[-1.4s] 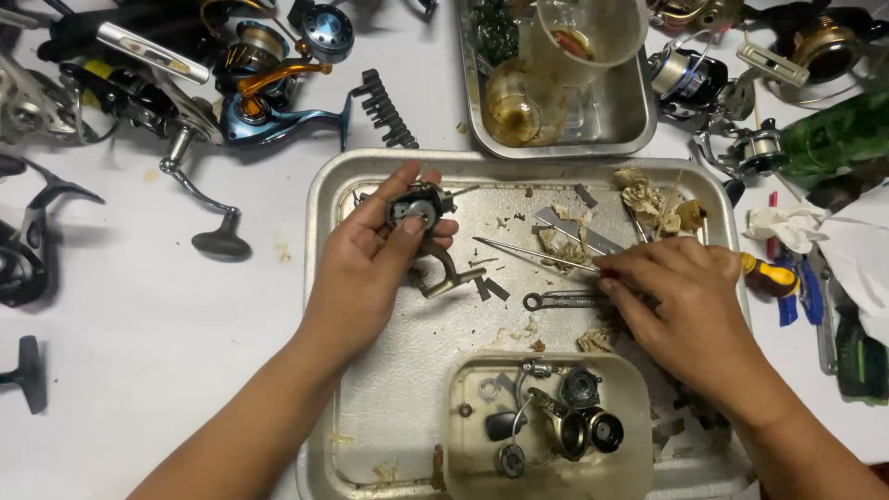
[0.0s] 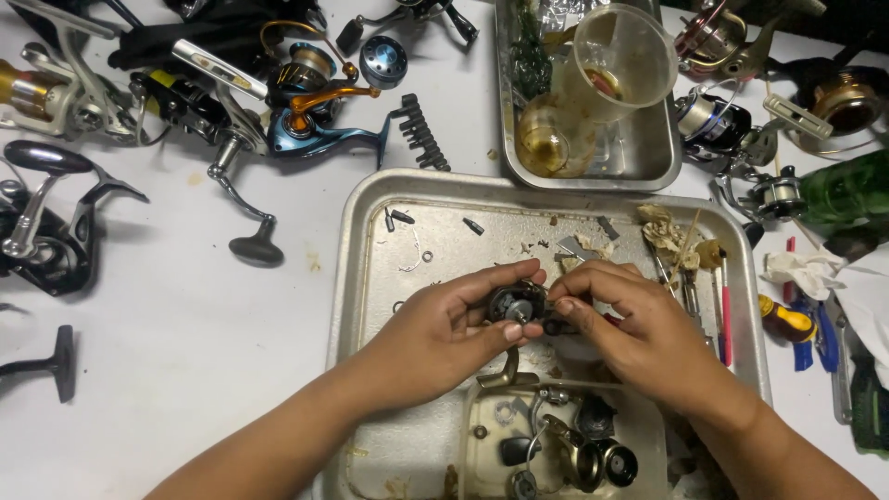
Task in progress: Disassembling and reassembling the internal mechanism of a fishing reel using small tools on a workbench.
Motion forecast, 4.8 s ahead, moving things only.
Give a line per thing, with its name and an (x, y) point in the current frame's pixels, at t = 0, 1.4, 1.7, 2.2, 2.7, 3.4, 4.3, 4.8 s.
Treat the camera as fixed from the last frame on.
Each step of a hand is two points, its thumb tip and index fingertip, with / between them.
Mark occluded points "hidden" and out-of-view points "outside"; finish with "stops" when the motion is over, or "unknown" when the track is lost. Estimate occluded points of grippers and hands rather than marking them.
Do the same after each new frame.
left hand: (527, 331)/(543, 267) (482, 318)/(521, 251) (484, 319)/(523, 257) (487, 323)/(528, 272) (488, 318)/(524, 268) (485, 309)/(522, 265) stops
right hand: (561, 307)/(550, 306) (555, 321)/(548, 316) (554, 320)/(543, 316) (553, 322)/(546, 317) (560, 321)/(551, 316) (563, 321)/(553, 312) (554, 328)/(544, 320) (545, 327)/(538, 320)

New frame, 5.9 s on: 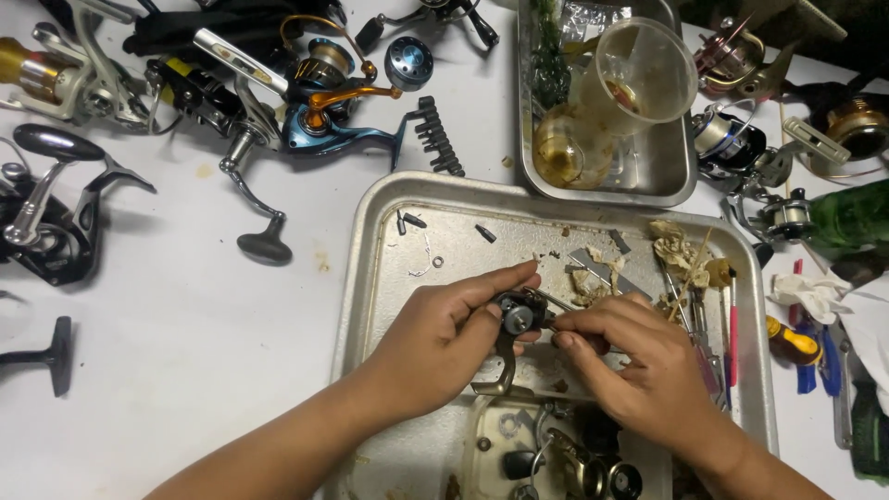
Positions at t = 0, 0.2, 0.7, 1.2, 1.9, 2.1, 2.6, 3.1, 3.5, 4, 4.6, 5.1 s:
left hand: (494, 309)/(536, 265) (495, 314)/(538, 271) (500, 321)/(540, 263) (505, 338)/(550, 264) (500, 336)/(544, 258) (505, 336)/(545, 255) (502, 332)/(545, 258) (502, 329)/(542, 254) (501, 332)/(542, 255) (498, 330)/(533, 251) (499, 315)/(527, 247) (493, 307)/(528, 250)
right hand: (561, 338)/(554, 331) (559, 339)/(555, 331) (572, 335)/(566, 330) (578, 334)/(572, 324) (573, 346)/(576, 328) (572, 341)/(574, 328) (573, 337)/(564, 320) (573, 329)/(559, 321) (569, 329)/(560, 319) (562, 327)/(559, 312) stops

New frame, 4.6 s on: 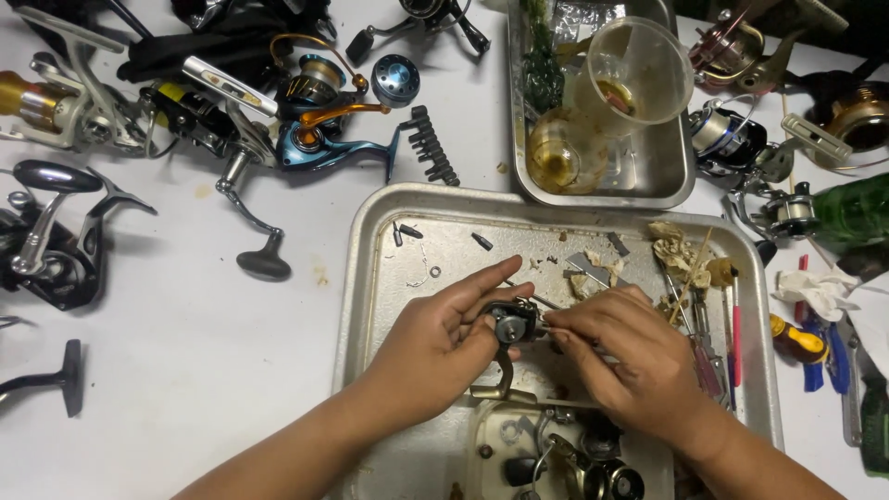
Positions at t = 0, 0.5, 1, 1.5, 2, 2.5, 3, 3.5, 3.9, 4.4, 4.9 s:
right hand: (554, 334)/(552, 322) (552, 333)/(550, 323) (552, 332)/(548, 317) (552, 336)/(553, 325) (546, 337)/(547, 323) (546, 338)/(548, 325) (540, 342)/(552, 319) (535, 348)/(539, 320) (556, 335)/(553, 332) stops

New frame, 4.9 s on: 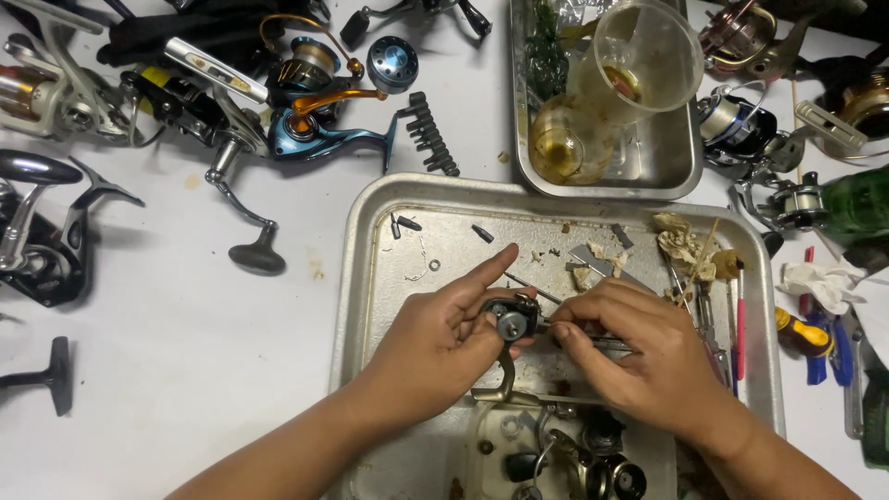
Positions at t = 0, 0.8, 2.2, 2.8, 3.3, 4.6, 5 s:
opened fishing reel body with gear and foot: (513, 325) (506, 317) (437, 284) (446, 283) (454, 286) (475, 294) (477, 294)
long red-handled screwdriver: (551, 299) (551, 299) (608, 328) (614, 331) (634, 322) (635, 336) (643, 346)
left hand: (493, 332)/(515, 246) (489, 318)/(504, 237) (415, 277)/(429, 186) (427, 277)/(433, 193) (436, 282)/(442, 190) (469, 310)/(460, 194) (472, 312)/(458, 195)
right hand: (556, 325)/(557, 327) (575, 328)/(571, 306) (615, 328)/(615, 310) (631, 361)/(632, 330) (658, 353)/(657, 329) (667, 363)/(676, 338) (679, 380)/(684, 350)

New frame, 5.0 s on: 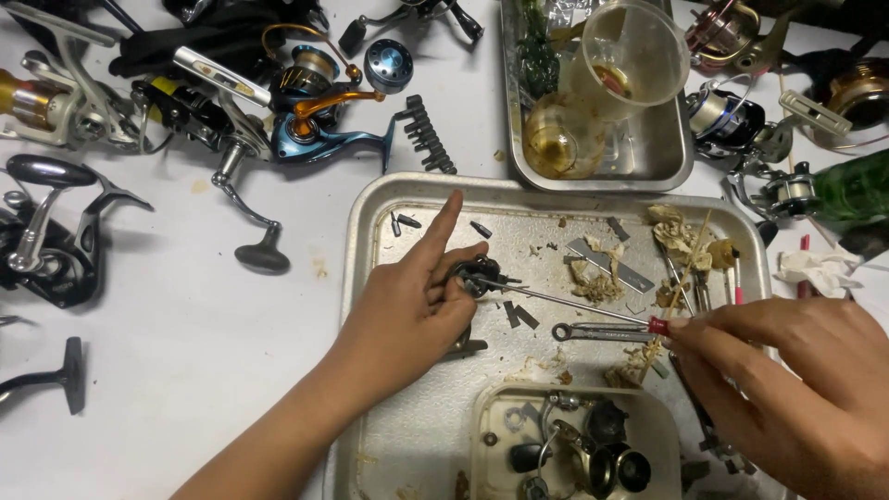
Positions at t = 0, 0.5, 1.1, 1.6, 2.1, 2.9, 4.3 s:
opened fishing reel body with gear and foot: (475, 282) (472, 275) (465, 268) (464, 264) stops
long red-handled screwdriver: (635, 321) (611, 359) (586, 353) (574, 343) (571, 339) (578, 333) (573, 326)
left hand: (471, 300)/(454, 187) (463, 290)/(446, 186) (456, 284)/(435, 181) (453, 284)/(432, 182) (451, 280)/(427, 179) stops
right hand: (673, 357)/(677, 327) (652, 433)/(654, 381) (590, 394)/(630, 373) (571, 404)/(582, 350) (586, 419)/(567, 375) (592, 397)/(574, 352) (605, 428)/(589, 331)

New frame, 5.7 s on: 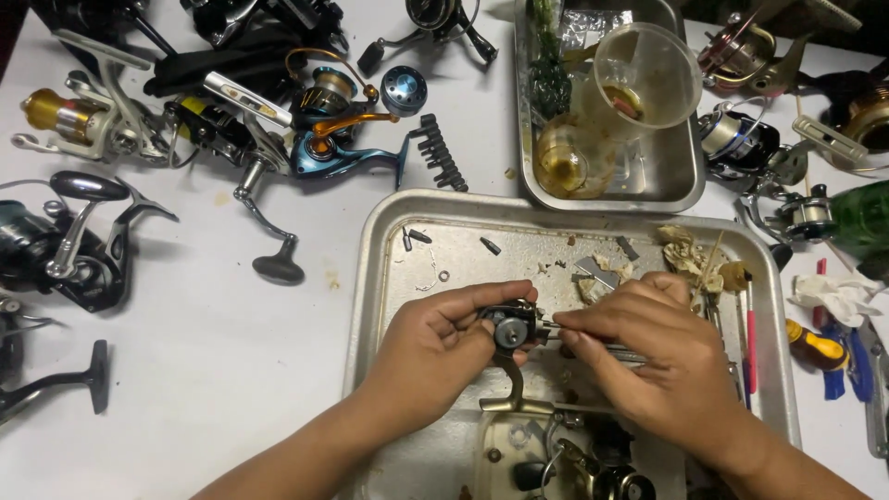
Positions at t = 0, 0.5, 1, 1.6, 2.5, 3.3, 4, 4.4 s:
opened fishing reel body with gear and foot: (511, 333) (515, 332) (517, 331) (521, 332) (526, 329) (526, 333) (528, 327) (532, 323)
left hand: (499, 331)/(531, 292) (491, 320)/(532, 280) (489, 320)/(534, 281) (489, 333)/(538, 288) (486, 332)/(536, 280) (486, 332)/(542, 289) (492, 334)/(537, 279) (494, 333)/(540, 275)

